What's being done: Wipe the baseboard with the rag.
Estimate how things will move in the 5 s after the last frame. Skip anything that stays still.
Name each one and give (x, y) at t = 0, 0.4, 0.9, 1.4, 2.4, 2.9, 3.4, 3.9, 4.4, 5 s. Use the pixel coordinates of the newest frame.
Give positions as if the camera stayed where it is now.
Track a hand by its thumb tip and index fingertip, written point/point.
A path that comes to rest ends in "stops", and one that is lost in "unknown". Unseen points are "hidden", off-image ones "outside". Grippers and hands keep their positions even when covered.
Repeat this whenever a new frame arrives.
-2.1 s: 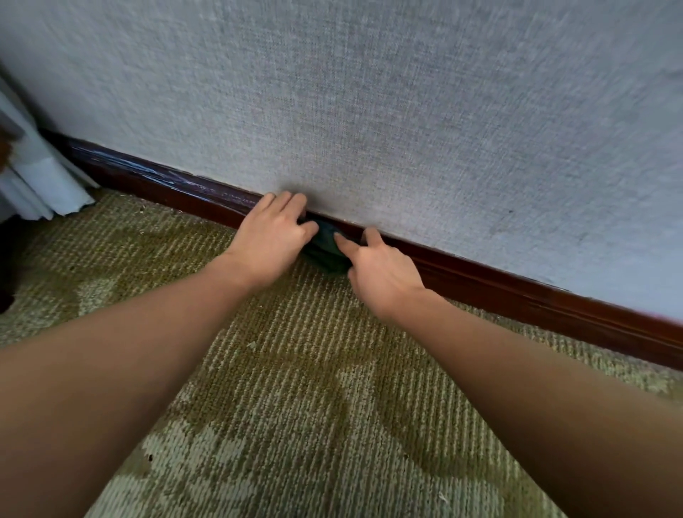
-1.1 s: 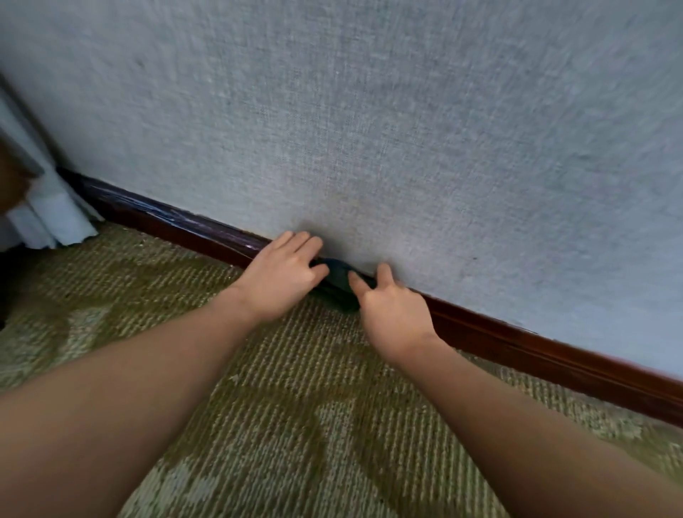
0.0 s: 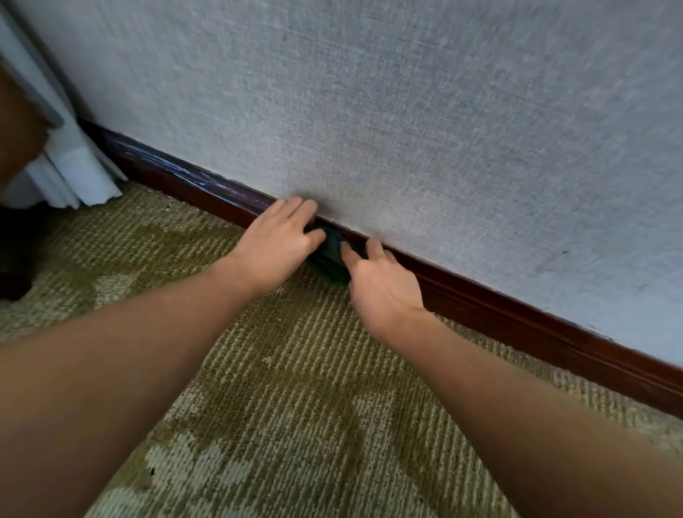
dark green rag: (331, 254) (341, 261) (364, 254) (369, 258) (343, 254) (310, 239) (282, 226) (281, 228) (271, 226) (260, 250)
left hand: (281, 251)/(298, 237) (289, 268)/(305, 254) (319, 246)/(330, 241) (345, 239)/(335, 243) (311, 224)/(320, 228) (276, 217)/(287, 216) (248, 211)/(251, 213) (246, 219)/(262, 208) (241, 210)/(262, 198) (210, 258)/(226, 245)
right hand: (358, 273)/(342, 232) (370, 279)/(354, 236) (399, 270)/(380, 232) (405, 270)/(384, 232) (387, 287)/(379, 251) (354, 287)/(344, 249) (314, 238)/(296, 201) (315, 238)/(292, 203) (302, 237)/(284, 201) (302, 262)/(272, 223)

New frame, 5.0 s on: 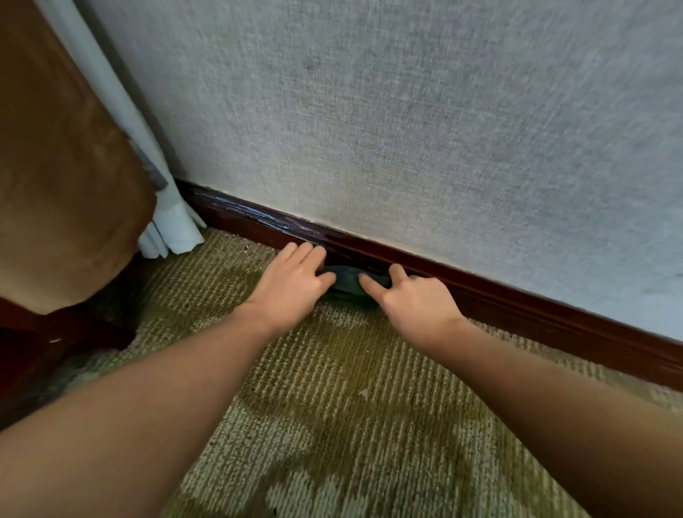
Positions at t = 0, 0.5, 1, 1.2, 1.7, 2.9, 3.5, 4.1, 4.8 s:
dark green rag: (347, 286) (350, 262) (338, 269) (337, 271) (323, 247) (304, 245) (304, 243) (277, 235) (305, 245)
left hand: (301, 298)/(315, 284) (321, 252)/(334, 239) (303, 270)/(307, 271) (303, 274)/(305, 275) (292, 242)/(301, 230) (263, 249)/(271, 240) (255, 252)/(268, 240) (240, 228)/(251, 217) (262, 250)/(272, 237)
right hand: (389, 295)/(356, 259) (389, 268)/(359, 232) (373, 279)/(343, 247) (372, 281)/(342, 249) (361, 252)/(334, 219) (342, 256)/(309, 220) (345, 258)/(312, 217) (317, 246)/(286, 209) (342, 255)/(310, 217)

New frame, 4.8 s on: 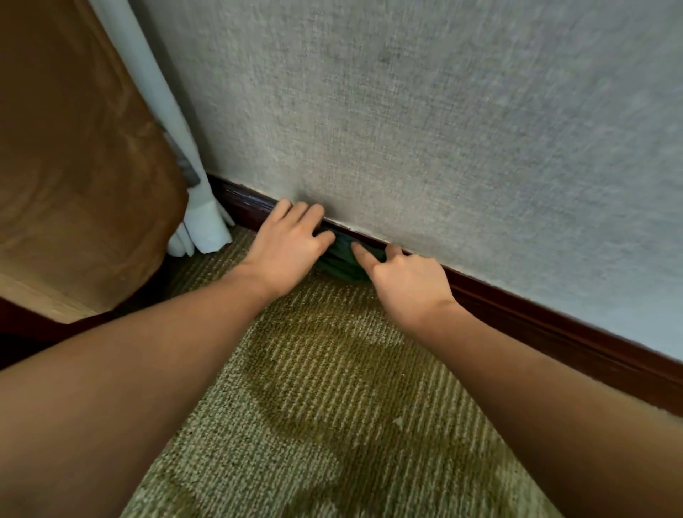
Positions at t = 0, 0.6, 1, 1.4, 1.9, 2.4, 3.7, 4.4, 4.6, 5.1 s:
dark green rag: (343, 255) (352, 264) (310, 254) (308, 254) (318, 263) (290, 251) (292, 238) (251, 219) (244, 216) (225, 206)
left hand: (296, 257)/(308, 244) (312, 260)/(317, 258) (273, 242)/(278, 244) (267, 248)/(275, 247) (271, 269)/(287, 256) (238, 267)/(254, 249) (252, 239)/(263, 230) (226, 192)/(228, 186) unknown
right hand: (383, 268)/(350, 224) (390, 273)/(358, 233) (345, 257)/(315, 224) (347, 266)/(312, 227) (360, 263)/(327, 225) (337, 261)/(299, 216) (329, 246)/(299, 205) (281, 220)/(258, 191) (275, 222)/(249, 189) (254, 202)/(235, 183)

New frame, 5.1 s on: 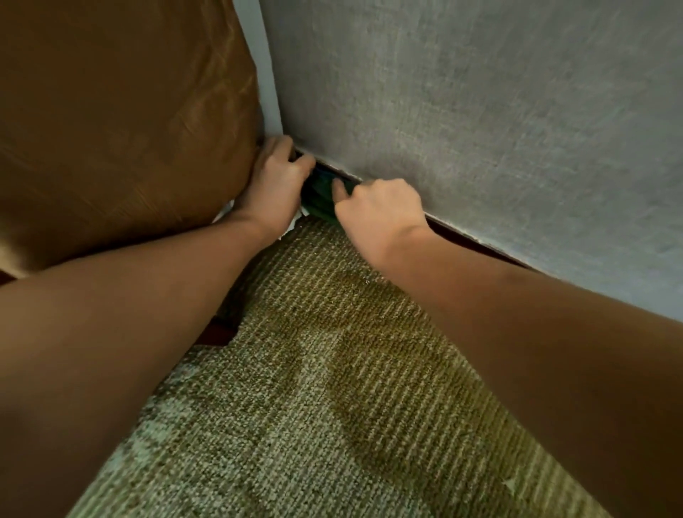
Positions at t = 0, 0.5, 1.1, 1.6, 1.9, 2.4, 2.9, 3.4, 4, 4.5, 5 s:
dark green rag: (320, 194) (366, 217) (345, 208) (317, 197) (314, 194) (351, 230) (377, 229) (423, 255) (442, 264) (387, 234) (433, 258)
left hand: (287, 175)/(298, 179) (334, 196)/(337, 202) (320, 172)/(323, 166) (294, 161)/(298, 156) (284, 160)/(291, 159) (332, 209)/(333, 217) (334, 209)/(346, 206) (377, 234)/(392, 227) (397, 242)/(410, 237) (340, 214)/(353, 210) (391, 228)/(397, 220)
right hand: (357, 195)/(335, 169) (409, 231)/(375, 183) (389, 210)/(358, 168) (356, 198)/(331, 167) (353, 197)/(328, 164) (388, 235)/(357, 192) (420, 241)/(381, 192) (471, 270)/(433, 216) (497, 277)/(460, 221) (436, 240)/(401, 194) (488, 265)/(450, 212)

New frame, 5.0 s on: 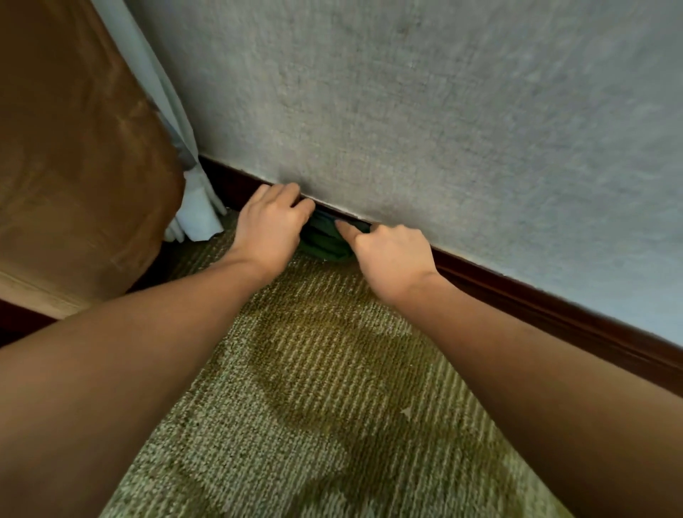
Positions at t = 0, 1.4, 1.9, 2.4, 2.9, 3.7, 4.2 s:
dark green rag: (326, 236) (551, 328) (676, 382) outside outside outside outside
left hand: (287, 215)/(294, 208) (524, 306)/(505, 311) (632, 357)/(616, 364) outside outside outside outside
right hand: (367, 236)/(332, 196) (579, 337)/(545, 287) outside/(669, 340) outside outside outside outside

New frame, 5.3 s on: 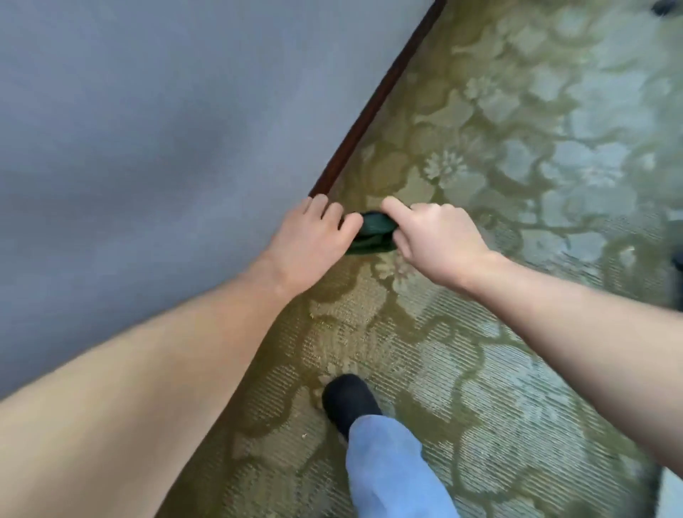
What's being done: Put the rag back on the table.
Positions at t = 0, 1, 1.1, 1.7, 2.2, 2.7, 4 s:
dark green rag: (374, 233) hidden hidden hidden outside outside outside

